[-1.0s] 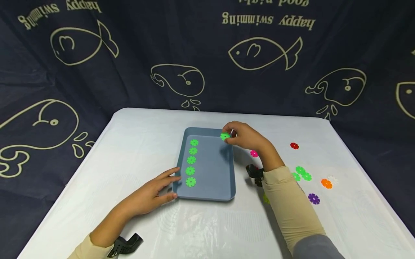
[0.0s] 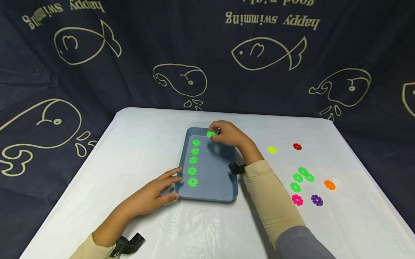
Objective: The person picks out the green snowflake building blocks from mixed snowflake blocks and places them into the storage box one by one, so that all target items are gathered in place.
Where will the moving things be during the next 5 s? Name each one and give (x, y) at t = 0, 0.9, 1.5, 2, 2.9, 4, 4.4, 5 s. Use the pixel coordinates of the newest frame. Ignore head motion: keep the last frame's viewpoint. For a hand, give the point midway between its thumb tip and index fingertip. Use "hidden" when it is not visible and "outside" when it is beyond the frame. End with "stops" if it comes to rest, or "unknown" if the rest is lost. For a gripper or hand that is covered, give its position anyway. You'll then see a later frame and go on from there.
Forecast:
green snowflake block: (211, 134) (207, 141) stops
right hand: (210, 136) (206, 141) (206, 143) (206, 143) (206, 136) (237, 148) (266, 155) (300, 168)

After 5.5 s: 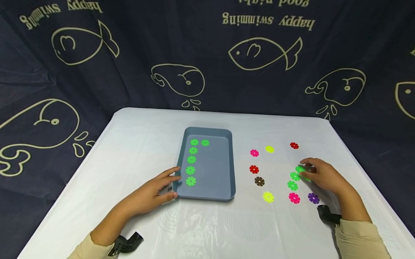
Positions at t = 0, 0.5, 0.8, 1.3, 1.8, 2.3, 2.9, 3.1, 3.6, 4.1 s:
green snowflake block: (300, 170) (300, 170) (300, 169) (300, 169) (300, 169) (300, 169) (293, 160) (288, 157) (275, 149) (257, 143)
right hand: (302, 170) (300, 172) (300, 172) (300, 171) (300, 171) (300, 170) (293, 162) (289, 159) (277, 150) (258, 144)

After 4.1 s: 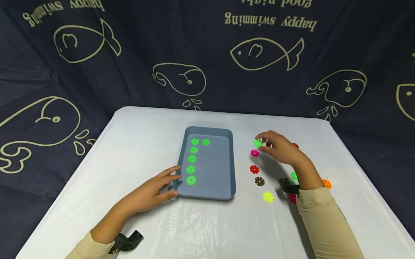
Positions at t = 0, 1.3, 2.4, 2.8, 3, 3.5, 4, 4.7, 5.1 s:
green snowflake block: (258, 143) (219, 134) (206, 143) (206, 147) (206, 149) stops
right hand: (259, 145) (218, 135) (204, 143) (204, 149) (204, 150) (204, 151) (204, 151) (206, 145) (211, 144)

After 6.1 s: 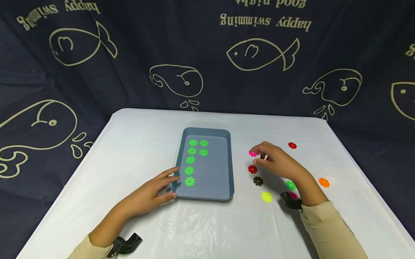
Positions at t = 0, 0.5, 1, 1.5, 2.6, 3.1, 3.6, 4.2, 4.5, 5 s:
right hand: (253, 158) (280, 172) (290, 182) (292, 186) stops

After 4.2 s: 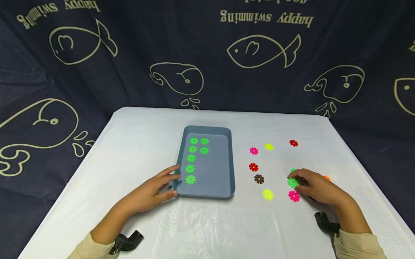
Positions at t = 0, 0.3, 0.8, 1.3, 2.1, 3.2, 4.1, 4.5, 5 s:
green snowflake block: (293, 183) (293, 183) (293, 183) (293, 183) (291, 176) (254, 152) (219, 143) (207, 141) (201, 143)
right hand: (294, 185) (293, 185) (293, 185) (293, 184) (293, 178) (255, 154) (218, 144) (206, 142) (200, 145)

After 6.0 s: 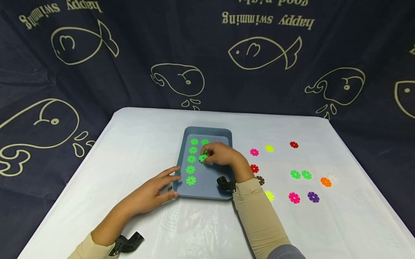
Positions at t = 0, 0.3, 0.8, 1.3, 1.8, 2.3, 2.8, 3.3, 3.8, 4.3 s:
right hand: (203, 160) (203, 161) (203, 162) (202, 162) (203, 159) (208, 153) (227, 152) (256, 156) (285, 169) (295, 175)

